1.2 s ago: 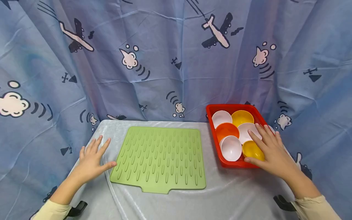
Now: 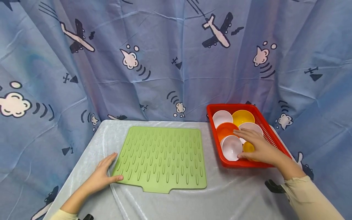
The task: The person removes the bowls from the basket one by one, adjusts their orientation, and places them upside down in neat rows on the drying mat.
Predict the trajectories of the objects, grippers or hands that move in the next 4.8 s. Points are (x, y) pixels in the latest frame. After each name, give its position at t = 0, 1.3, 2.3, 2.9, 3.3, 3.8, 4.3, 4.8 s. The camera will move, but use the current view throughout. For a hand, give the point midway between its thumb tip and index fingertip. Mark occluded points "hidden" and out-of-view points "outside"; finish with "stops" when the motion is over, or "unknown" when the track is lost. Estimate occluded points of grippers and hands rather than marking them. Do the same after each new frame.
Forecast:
white bowl: (232, 148) (231, 147) (234, 137) (224, 140) (205, 147) (188, 157) stops
left hand: (126, 164) (128, 170) (128, 169) (128, 169) (128, 169) (146, 157) (175, 155) (181, 158)
right hand: (240, 144) (238, 148) (238, 138) (227, 140) (209, 148) (192, 158) stops

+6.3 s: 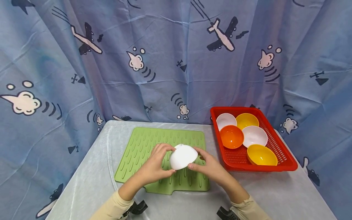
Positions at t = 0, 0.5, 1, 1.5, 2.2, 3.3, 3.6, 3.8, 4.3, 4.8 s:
white bowl: (183, 156) (183, 154) (175, 150) (150, 132) (142, 132) (141, 135) stops
left hand: (181, 161) (179, 155) (172, 150) (149, 132) (142, 133) (148, 129) stops
right hand: (196, 156) (196, 154) (188, 151) (163, 133) (153, 133) (153, 136) (153, 135) (158, 130) (188, 115) (230, 119)

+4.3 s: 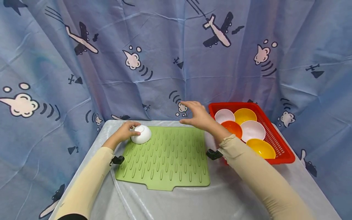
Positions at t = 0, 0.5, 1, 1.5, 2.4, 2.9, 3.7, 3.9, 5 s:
orange bowl: (232, 130) (232, 130) (230, 132) (230, 132) (232, 118) (208, 132) (184, 149) (183, 149) (180, 150)
left hand: (147, 129) (147, 129) (147, 129) (146, 130) (146, 129) (145, 128) (174, 147) (177, 150) (177, 150)
right hand: (186, 112) (227, 115) (236, 129) (238, 132) (240, 119) (218, 135) (194, 150) stops

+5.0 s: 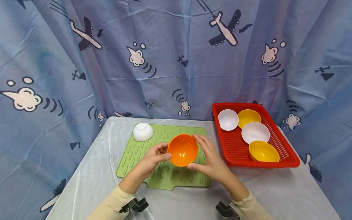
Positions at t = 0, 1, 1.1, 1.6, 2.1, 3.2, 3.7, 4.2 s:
orange bowl: (183, 150) (182, 154) (182, 154) (179, 152) (176, 147) (168, 127) (169, 129) (169, 132)
left hand: (179, 150) (181, 158) (179, 156) (176, 152) (172, 147) (166, 127) (168, 128) (168, 131)
right hand: (195, 150) (195, 154) (195, 154) (193, 153) (189, 147) (179, 129) (180, 129) (181, 132)

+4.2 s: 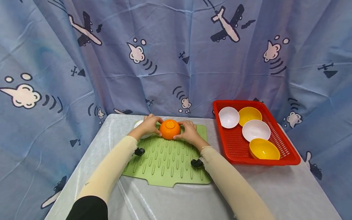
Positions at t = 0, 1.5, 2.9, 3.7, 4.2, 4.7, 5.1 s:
white bowl: (229, 117) (229, 117) (229, 117) (229, 116) (230, 112) (234, 107) (230, 109)
left hand: (169, 129) (176, 127) stops
right hand: (181, 130) (182, 125) (238, 114) (236, 118) (237, 114) (240, 107) (236, 110)

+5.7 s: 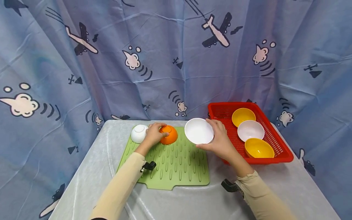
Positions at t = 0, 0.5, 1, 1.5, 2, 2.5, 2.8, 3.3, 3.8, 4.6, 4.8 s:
white bowl: (199, 131) (189, 143) (188, 146) (186, 148) (184, 147) (180, 145) (179, 147) (181, 151) (180, 147) (183, 139) (185, 134)
left hand: (174, 129) (173, 128) (176, 142) (181, 150) (180, 148) (180, 150) (179, 152) (182, 156) (176, 147) (182, 139) (185, 134)
right hand: (207, 132) (197, 144) (195, 147) (194, 149) (193, 149) (198, 143) (196, 146) (193, 150) (193, 148) (194, 141) (196, 137)

